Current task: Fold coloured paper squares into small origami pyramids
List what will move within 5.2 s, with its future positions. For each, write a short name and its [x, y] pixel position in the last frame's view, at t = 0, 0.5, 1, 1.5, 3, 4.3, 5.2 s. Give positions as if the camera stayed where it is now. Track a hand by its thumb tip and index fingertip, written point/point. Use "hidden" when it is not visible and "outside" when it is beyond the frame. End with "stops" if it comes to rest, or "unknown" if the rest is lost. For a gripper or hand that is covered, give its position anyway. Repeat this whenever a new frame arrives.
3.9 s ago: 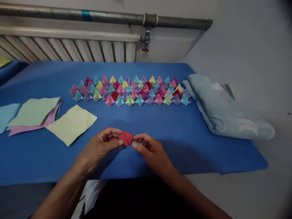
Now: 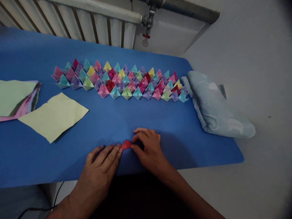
red folded paper origami: [127, 145] [127, 144] [127, 136] [122, 108] [121, 105] [118, 107] [122, 112]
left hand: [110, 162]/[126, 150] [113, 163]/[125, 150] [111, 136]/[118, 128] [118, 103]/[121, 102] [112, 102]/[113, 105] [116, 104]/[119, 101] [120, 105]/[122, 105]
right hand: [133, 143]/[132, 143] [126, 144]/[129, 139] [131, 136]/[130, 136] [125, 110]/[125, 110] [131, 105]/[129, 108] [125, 106]/[125, 106] [125, 107]/[123, 111]

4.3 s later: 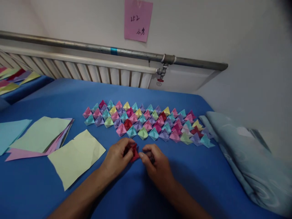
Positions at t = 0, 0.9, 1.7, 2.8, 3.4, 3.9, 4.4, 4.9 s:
red folded paper origami: [134, 153] [138, 158] [139, 157] [139, 156] [139, 156] [138, 164] [138, 166] [144, 172]
left hand: [132, 149]/[136, 144] [136, 152]/[138, 150] [136, 164]/[139, 159] [137, 162]/[137, 162] [133, 156]/[135, 151] [133, 159]/[137, 159] [133, 158]/[136, 159] [134, 163]/[137, 165]
right hand: [142, 152]/[142, 152] [142, 152]/[139, 157] [143, 150]/[139, 150] [144, 164]/[141, 165] [146, 164]/[140, 166] [148, 162]/[140, 164] [146, 164]/[142, 161] [155, 162]/[153, 166]

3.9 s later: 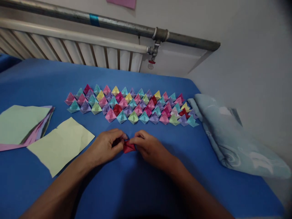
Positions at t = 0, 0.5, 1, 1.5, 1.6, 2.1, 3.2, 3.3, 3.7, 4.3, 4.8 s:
red folded paper origami: [129, 146] [129, 148] [134, 152] [134, 153] [134, 153] [133, 153] [135, 152] [136, 152] [132, 150] stops
left hand: [123, 141]/[128, 142] [123, 140]/[127, 142] [124, 145]/[127, 147] [129, 159]/[132, 157] [130, 160]/[132, 157] [128, 160]/[132, 159] [137, 152]/[131, 155] [136, 151]/[131, 155] [132, 150]/[126, 154] [130, 149]/[128, 151] [131, 148]/[129, 151]
right hand: [138, 143]/[130, 146] [136, 145]/[132, 143] [145, 142]/[142, 146] [143, 162]/[135, 158] [141, 162]/[135, 158] [139, 160]/[135, 161] [159, 163]/[153, 161] [162, 166]/[156, 165] [172, 173]/[168, 175] [181, 182]/[177, 188] [179, 188]/[174, 200]

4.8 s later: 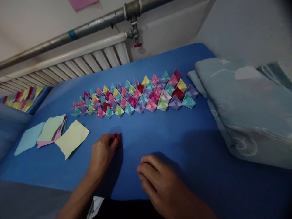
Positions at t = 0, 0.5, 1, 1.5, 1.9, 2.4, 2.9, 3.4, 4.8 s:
red folded paper origami: [117, 139] [118, 141] [117, 141] [117, 142] [117, 141] [117, 142] [118, 141] [116, 142] [95, 115]
left hand: [116, 138]/[115, 141] [115, 138]/[115, 141] [106, 145]/[110, 142] [105, 145]/[111, 142] [111, 146]/[114, 145] [111, 147]/[113, 149] [111, 140]/[114, 140] [113, 141]/[114, 144] [89, 116]/[92, 117]
right hand: [143, 173]/[137, 183] [144, 170]/[138, 177] [139, 160]/[135, 163] [122, 149]/[119, 144] [119, 148]/[120, 145] [118, 147]/[120, 145] [124, 146]/[121, 142] stops

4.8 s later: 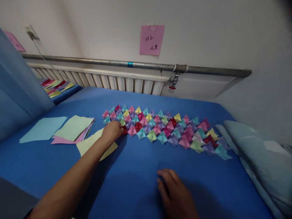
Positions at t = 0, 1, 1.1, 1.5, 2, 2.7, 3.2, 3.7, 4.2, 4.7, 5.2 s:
pale yellow paper square: [94, 145] [94, 145] [94, 145] [94, 145] [94, 145] [94, 145] [102, 146] [111, 154] [123, 186] [129, 192] [131, 189]
left hand: [120, 129]/[121, 131] [117, 148]/[119, 149] [122, 146]/[124, 145] [131, 136]/[131, 133] [130, 135]/[132, 136] [82, 147]/[80, 143] [86, 147]/[80, 138] [100, 167]/[97, 151] [104, 212]/[105, 183] [111, 199]/[115, 185] [123, 203]/[132, 192]

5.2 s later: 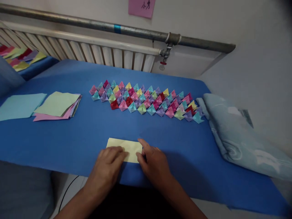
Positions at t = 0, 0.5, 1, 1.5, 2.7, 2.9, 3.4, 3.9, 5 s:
pale yellow paper square: [125, 150] [124, 152] [120, 150] [119, 148] [122, 156] [125, 163] [126, 163] [126, 159] [126, 158]
left hand: [119, 158]/[125, 150] [122, 163]/[129, 159] [119, 165]/[123, 161] [118, 156]/[117, 157] [113, 162]/[115, 161] [115, 158]/[115, 157] [116, 162]/[123, 159] [119, 169]/[123, 166] [123, 172]/[126, 164]
right hand: [140, 153]/[137, 140] [148, 161]/[138, 151] [137, 162]/[133, 158] [137, 153]/[140, 155] [139, 163]/[137, 149] [135, 164]/[131, 143] [141, 168]/[131, 165] [142, 166]/[136, 165] [140, 170]/[134, 163]

